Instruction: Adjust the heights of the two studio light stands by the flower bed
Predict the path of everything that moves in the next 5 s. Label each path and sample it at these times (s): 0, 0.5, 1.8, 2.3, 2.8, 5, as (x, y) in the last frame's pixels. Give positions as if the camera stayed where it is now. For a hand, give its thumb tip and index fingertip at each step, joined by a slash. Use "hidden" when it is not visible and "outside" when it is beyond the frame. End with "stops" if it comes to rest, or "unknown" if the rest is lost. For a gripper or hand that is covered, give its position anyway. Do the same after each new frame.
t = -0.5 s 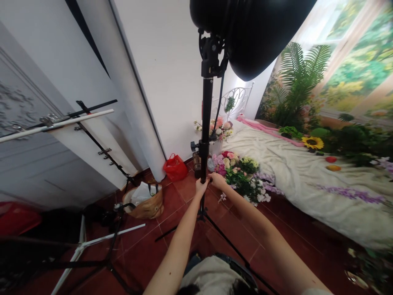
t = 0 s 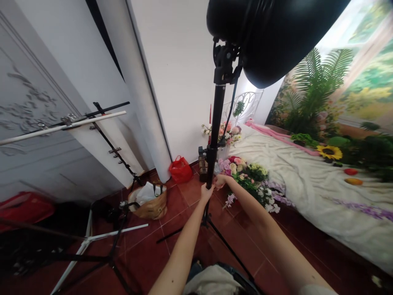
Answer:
light stand with black dome lamp: (212, 153) (213, 153) (210, 151) (214, 150) (227, 193) hidden
right hand: (215, 188)/(215, 185) (218, 185)/(215, 186) (218, 185)/(217, 186) (266, 291)/(263, 291) outside unknown

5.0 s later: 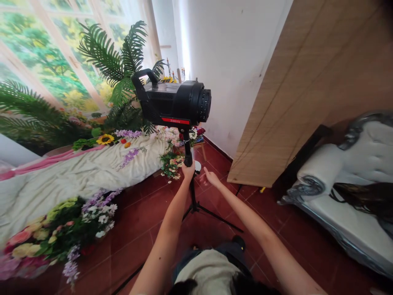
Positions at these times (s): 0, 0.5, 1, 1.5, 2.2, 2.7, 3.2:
light stand with black ZHEYU LED light: (189, 157) (188, 158) (188, 154) (188, 131) stops
right hand: (203, 169)/(201, 177) (195, 172)/(197, 165) (183, 159)/(185, 155) (176, 133)/(180, 129) (186, 140)/(187, 137) (197, 170)/(198, 169) (196, 174)/(199, 174)

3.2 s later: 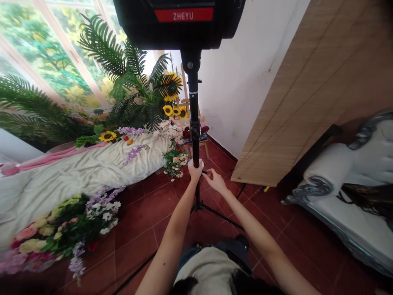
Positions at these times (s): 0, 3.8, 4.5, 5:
light stand with black ZHEYU LED light: (195, 130) (189, 193) hidden hidden
left hand: (201, 160)/(201, 165) outside unknown
right hand: (205, 174)/(207, 174) (134, 289)/outside outside outside

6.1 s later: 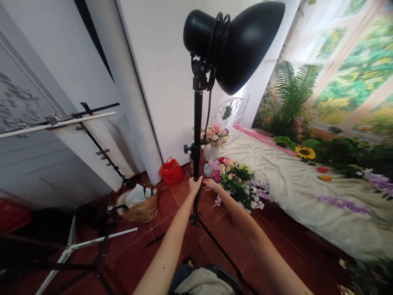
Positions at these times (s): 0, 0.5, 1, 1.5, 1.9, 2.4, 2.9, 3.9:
right hand: (201, 182)/(201, 182) (202, 184)/(202, 183) (202, 186)/(201, 183) (202, 187)/(200, 182) (202, 184)/(201, 183) (202, 184)/(200, 181) (198, 182)/(198, 179) (194, 170)/(197, 165)

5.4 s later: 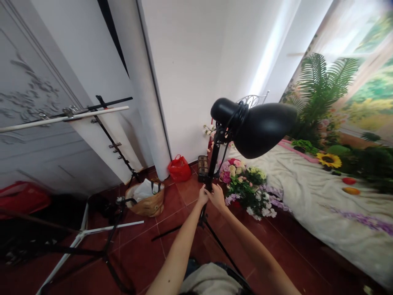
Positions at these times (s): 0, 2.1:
right hand: (206, 189)/(207, 185) (216, 184)/(213, 186)

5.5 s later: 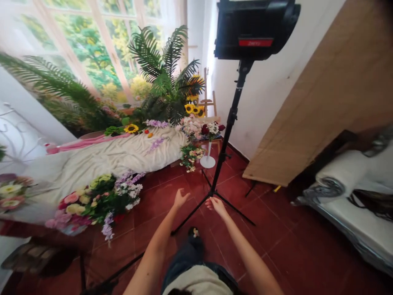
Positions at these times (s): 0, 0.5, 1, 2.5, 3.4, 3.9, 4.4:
left hand: (190, 193)/(184, 189) (213, 146)/(206, 137) (232, 142)/(231, 141) (229, 145)/(228, 146) (229, 144)/(229, 146) unknown

